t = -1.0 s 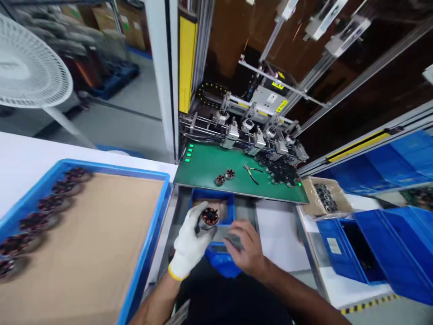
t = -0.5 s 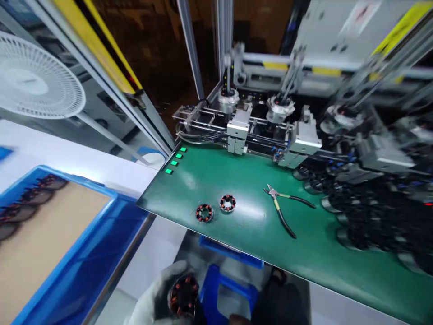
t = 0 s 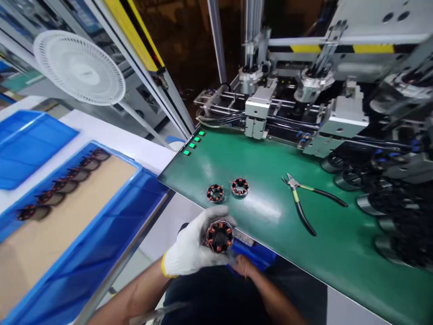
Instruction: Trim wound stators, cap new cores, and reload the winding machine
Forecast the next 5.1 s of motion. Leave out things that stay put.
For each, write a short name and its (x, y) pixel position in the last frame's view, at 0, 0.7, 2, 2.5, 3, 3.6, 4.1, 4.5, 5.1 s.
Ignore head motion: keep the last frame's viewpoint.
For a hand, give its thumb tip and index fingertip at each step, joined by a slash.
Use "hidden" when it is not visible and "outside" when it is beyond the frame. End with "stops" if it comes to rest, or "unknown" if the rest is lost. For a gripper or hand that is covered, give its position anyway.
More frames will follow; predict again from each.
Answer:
copper-wound stator: (219, 237) outside (190, 264) (179, 278) (177, 261) (149, 276) (143, 289) (145, 285) (156, 303)
cutters with green-black handles: (301, 194) (301, 194) (301, 194) (301, 194) (301, 194) (301, 194) (300, 193) (255, 315) (218, 319)
left hand: (227, 264)/(224, 213) (209, 308)/(217, 285) (199, 277)/(183, 243) (195, 276)/(187, 235) (180, 277)/(171, 240) (161, 287)/(142, 256) (154, 283)/(116, 292) (158, 281)/(125, 288) (168, 294)/(140, 305)
right hand: (221, 253)/(223, 250) outside outside outside (262, 237)/(260, 224) (271, 293)/(257, 285) (294, 204)/(311, 188) outside/(251, 287) outside/(212, 289)

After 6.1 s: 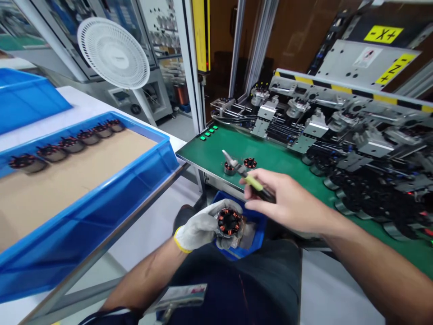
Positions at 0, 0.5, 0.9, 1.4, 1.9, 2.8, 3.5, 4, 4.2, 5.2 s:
copper-wound stator: (229, 222) (228, 229) (222, 218) (219, 223) (221, 223) (207, 218) outside outside (11, 173) (11, 173)
copper-wound stator: (230, 168) (230, 168) (230, 168) (230, 168) (230, 168) (230, 168) (230, 168) (230, 168) (230, 168) (236, 214)
cutters with green-black handles: (251, 181) (246, 188) (248, 236) (237, 232) (240, 232) (296, 181) (293, 180) stops
left hand: (220, 228)/(239, 214) (217, 234)/(239, 220) (211, 227)/(231, 207) (212, 231)/(230, 209) (210, 233)/(229, 210) (194, 243)/(210, 205) (1, 170)/outside unknown
right hand: (247, 200)/(246, 196) (241, 204)/(240, 196) (251, 258)/(240, 269) (239, 253)/(229, 261) (241, 253)/(235, 266) (294, 187)/(297, 180) unknown

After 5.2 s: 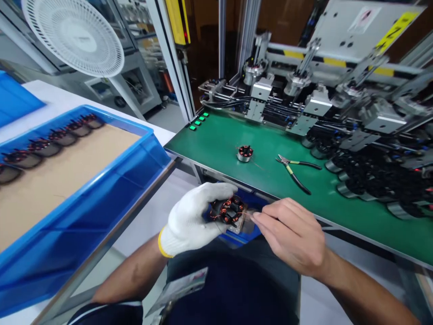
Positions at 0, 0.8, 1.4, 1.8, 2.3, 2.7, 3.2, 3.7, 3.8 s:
copper-wound stator: (230, 211) (199, 184) (193, 185) (188, 188) (202, 190) (201, 192) (218, 206) (211, 210) (210, 210)
cutters with green-black handles: (292, 167) (292, 167) (291, 173) (283, 217) (256, 243) (255, 239) (276, 186) (242, 231) (237, 236)
left hand: (231, 224)/(232, 194) (212, 197)/(194, 170) (207, 197)/(188, 171) (204, 201)/(186, 172) (213, 204)/(196, 174) (212, 206)/(197, 177) (213, 222)/(226, 180) (211, 231)/(215, 176) (212, 231)/(215, 176)
right hand: (262, 221)/(254, 222) (285, 179)/(299, 160) (295, 182)/(295, 174) (308, 234)/(274, 216) (261, 285)/(247, 237) (254, 265)/(244, 251) (280, 213)/(262, 185) (260, 277)/(236, 258) (257, 287)/(236, 272)

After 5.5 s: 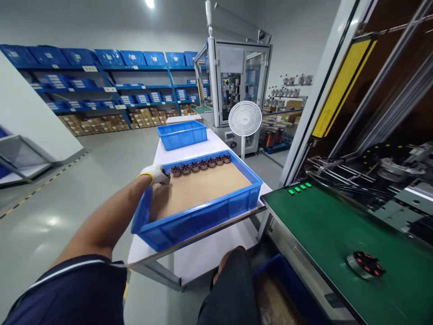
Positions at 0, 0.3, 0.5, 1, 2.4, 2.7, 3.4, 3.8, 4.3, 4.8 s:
copper-wound stator: (365, 265) (365, 265) (365, 265) (365, 265) outside outside (322, 286) (311, 272) (306, 267) (316, 280)
left hand: (181, 168)/(173, 172) (182, 164)/(177, 168) (180, 159)/(177, 156) (294, 233)/(292, 205) outside unknown

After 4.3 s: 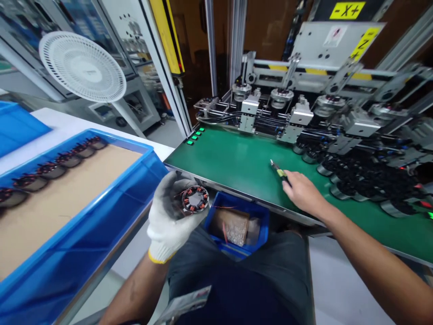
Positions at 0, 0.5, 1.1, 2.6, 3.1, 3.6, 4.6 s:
copper-wound stator: (195, 200) (203, 202) (202, 207) (210, 230) (210, 229) (209, 229) (206, 230)
cutters with green-black handles: (281, 173) (258, 264) (258, 252) (240, 256) (236, 257) (240, 258) (240, 257)
left hand: (208, 210)/(176, 175) (213, 216)/(186, 178) (212, 220)/(186, 180) (210, 242)/(221, 195) (208, 244)/(221, 197) (205, 245)/(217, 196) (204, 248)/(216, 199)
right hand: (283, 180)/(278, 174) (257, 298)/(245, 256) (259, 279)/(248, 250) (260, 315)/(229, 261) (251, 314)/(233, 294) (257, 310)/(231, 269) (247, 295)/(229, 266)

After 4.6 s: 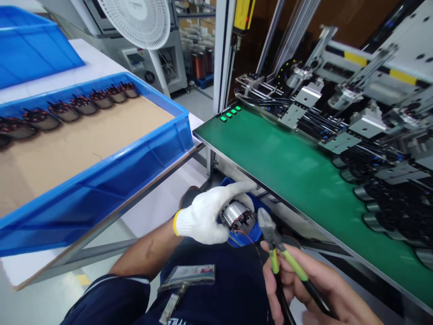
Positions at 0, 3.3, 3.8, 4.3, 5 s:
cutters with green-black handles: (282, 259) hidden hidden outside outside

